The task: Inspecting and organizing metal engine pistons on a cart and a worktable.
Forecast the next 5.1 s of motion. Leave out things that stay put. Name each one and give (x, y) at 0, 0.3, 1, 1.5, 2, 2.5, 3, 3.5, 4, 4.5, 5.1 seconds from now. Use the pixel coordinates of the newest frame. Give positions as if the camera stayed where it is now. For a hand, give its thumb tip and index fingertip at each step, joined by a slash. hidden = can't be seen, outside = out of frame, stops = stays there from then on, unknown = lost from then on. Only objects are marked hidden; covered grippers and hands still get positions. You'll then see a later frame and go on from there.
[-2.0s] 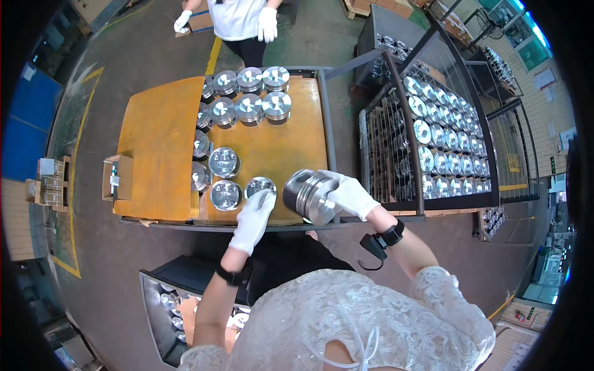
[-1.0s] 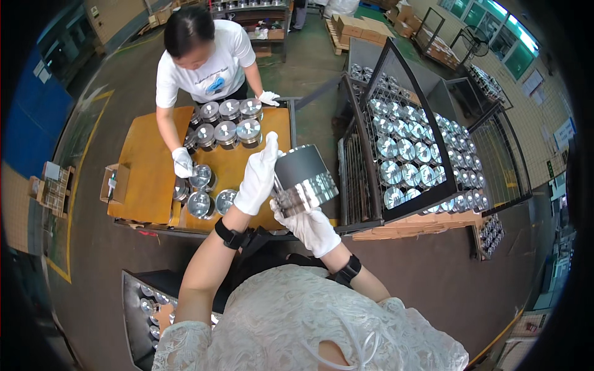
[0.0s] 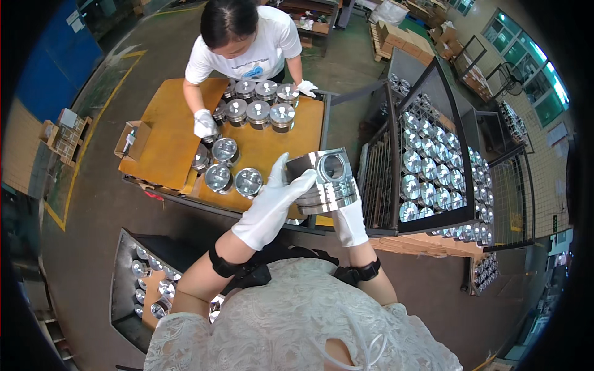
metal engine piston: (322, 182) (324, 181) (313, 184) (301, 185) (300, 187) (351, 225) (424, 287) (478, 314) (494, 295) (485, 261) (475, 260)
left hand: (308, 174)/(293, 159) (308, 179)/(293, 159) (290, 170)/(305, 161) (290, 155)/(318, 154) (292, 153)/(319, 150) (342, 217)/(356, 235) (403, 264)/(405, 276) (471, 274)/(466, 286) (495, 275)/(491, 279) (489, 274)/(483, 274) (493, 278)/(488, 282)
right hand: (328, 189)/(336, 168) (329, 188)/(329, 178) (325, 195)/(352, 159) (321, 208)/(343, 168) (322, 216)/(350, 177) (358, 215)/(351, 212) (431, 282)/(421, 273) (473, 323)/(470, 316) (493, 293)/(487, 295) (478, 260)/(477, 261) (469, 262)/(468, 262)

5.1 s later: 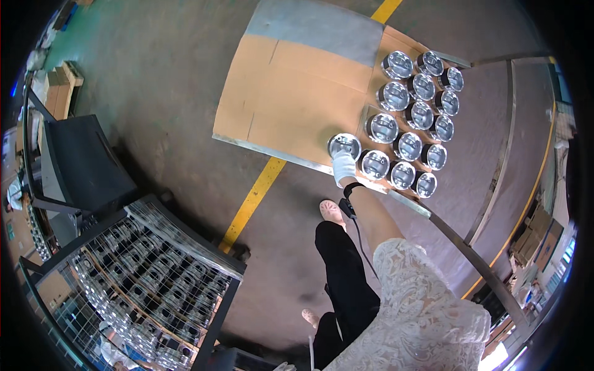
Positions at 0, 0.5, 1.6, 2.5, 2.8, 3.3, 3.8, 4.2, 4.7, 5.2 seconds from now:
metal engine piston: (134, 342) (134, 342) (134, 342) (134, 342) (134, 342) (134, 342) (137, 336) (148, 366) outside outside
left hand: outside/(284, 364) outside/(294, 369) outside outside outside outside outside outside outside outside
right hand: (339, 159)/(340, 157) (324, 239)/(327, 237) outside (172, 362)/(172, 363) (155, 348)/(157, 349) (135, 334)/(142, 331) (140, 329)/(139, 325) (152, 361)/(150, 355) outside outside

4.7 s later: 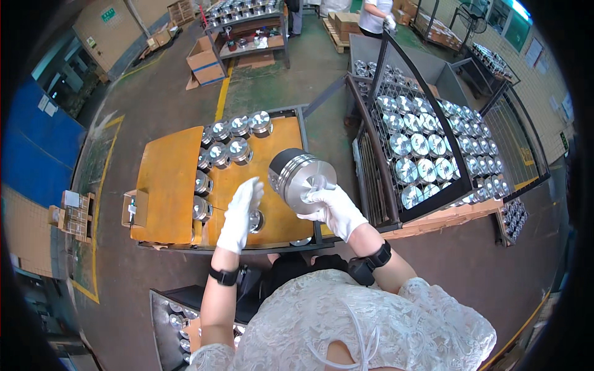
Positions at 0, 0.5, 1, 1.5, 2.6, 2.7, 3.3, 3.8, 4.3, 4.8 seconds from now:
metal engine piston: (302, 180) (294, 196) (292, 200) (253, 229) (283, 250) (281, 249) (270, 241) (285, 215) stops
left hand: (248, 185)/(259, 184) (261, 167)/(274, 164) (265, 183)/(271, 172) (251, 222)/(256, 199) (310, 253)/(257, 215) (308, 253)/(258, 215) (293, 257)/(267, 223) (209, 235)/(201, 218) (204, 238)/(187, 228) (142, 248)/(140, 257)
right hand: (311, 197)/(307, 184) (305, 205)/(298, 195) (308, 202)/(303, 183) (292, 210)/(296, 167) (311, 189)/(278, 190) (313, 191)/(280, 191) (299, 244)/(300, 244) (305, 220)/(306, 215) (321, 223)/(320, 219) (256, 255)/(251, 253)

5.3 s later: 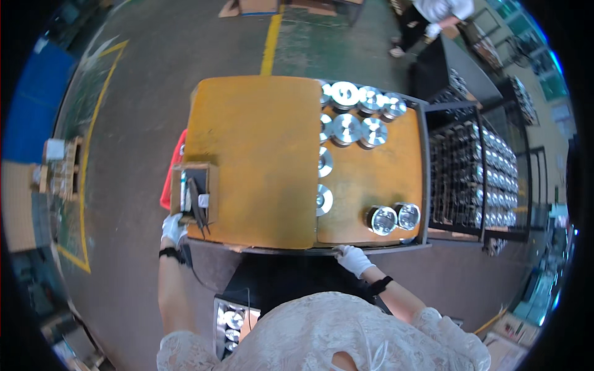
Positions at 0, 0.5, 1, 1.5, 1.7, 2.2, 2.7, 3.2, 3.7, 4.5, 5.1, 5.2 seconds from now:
small cardboard box of tools: (192, 192) (335, 174) (396, 169) stops
large yellow board: (252, 161) (252, 161) (252, 161) (255, 163) (251, 160) (245, 163) (217, 178) (114, 184) (140, 197) (190, 139) stops
left hand: (180, 213)/(181, 210) (301, 183)/(302, 178) (368, 184)/(359, 175) (202, 224)/(193, 220) (196, 213)/(186, 210) (189, 192)/(191, 197) (137, 205)/(149, 218) (122, 261)/(132, 261) (169, 260)/(175, 261) (178, 247)/(180, 251) (242, 268)/(240, 266) (250, 275)/(246, 273)
right hand: (337, 255)/(336, 250) (336, 252)/(334, 248) (351, 261)/(348, 252) (315, 234)/(320, 218) (318, 224)/(316, 218) (318, 212)/(311, 214) (311, 214)/(308, 207) (101, 153)/(107, 149) (119, 156)/(123, 152) (273, 247)/(273, 256) (314, 210)/(311, 208) (307, 216)/(309, 206)

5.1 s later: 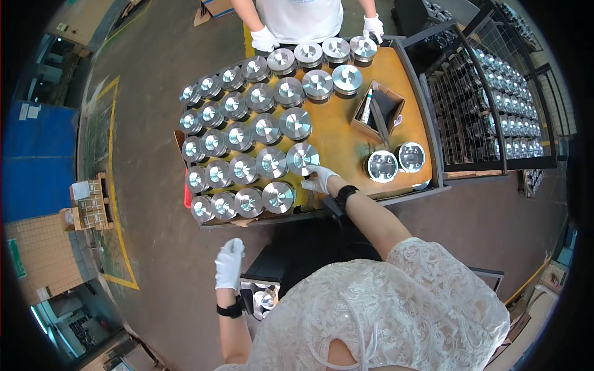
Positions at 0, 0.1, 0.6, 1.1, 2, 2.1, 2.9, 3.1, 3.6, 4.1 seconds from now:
metal engine piston: (303, 159) (301, 160) (318, 170) (349, 199) (419, 199) (420, 207) (374, 231) (365, 242) (370, 269) (368, 268)
left hand: (238, 242)/(239, 242) (247, 248)/(247, 248) (273, 239)/(271, 240) (304, 207)/(301, 194) (409, 266)/(386, 226) (420, 269)/(407, 226) (354, 259)/(363, 231) (383, 262)/(338, 256) (343, 263)/(346, 238) (375, 296)/(331, 279)
right hand: (304, 173)/(304, 173) (299, 181)/(301, 171) (320, 177)/(316, 172) (379, 213)/(363, 206) (442, 203)/(427, 166) (441, 212)/(445, 157) (426, 260)/(440, 215) (410, 206)/(369, 214) (370, 296)/(361, 257) (380, 276)/(357, 269)

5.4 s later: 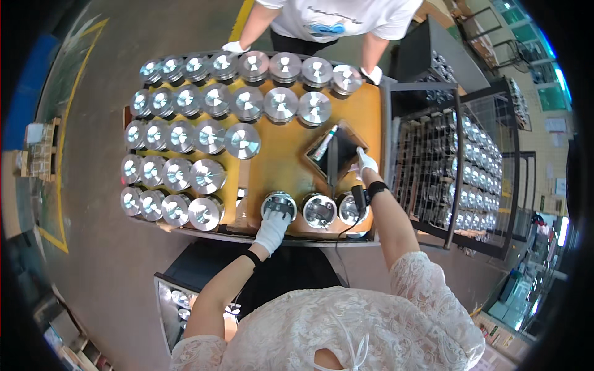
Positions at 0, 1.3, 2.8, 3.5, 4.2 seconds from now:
metal engine piston: (242, 141) (242, 141) (440, 244) (400, 193) (399, 216)
small cardboard box of tools: (335, 151) (359, 147) (453, 247) stops
left hand: (285, 224)/(288, 217) (265, 166)/(248, 136) (420, 267)/(421, 253) (423, 224)/(428, 208) (449, 259)/(443, 252)
right hand: (357, 148)/(355, 162) (379, 163)/(383, 153) (476, 248)/(469, 239) (453, 265)/(436, 244) (431, 270)/(430, 236)

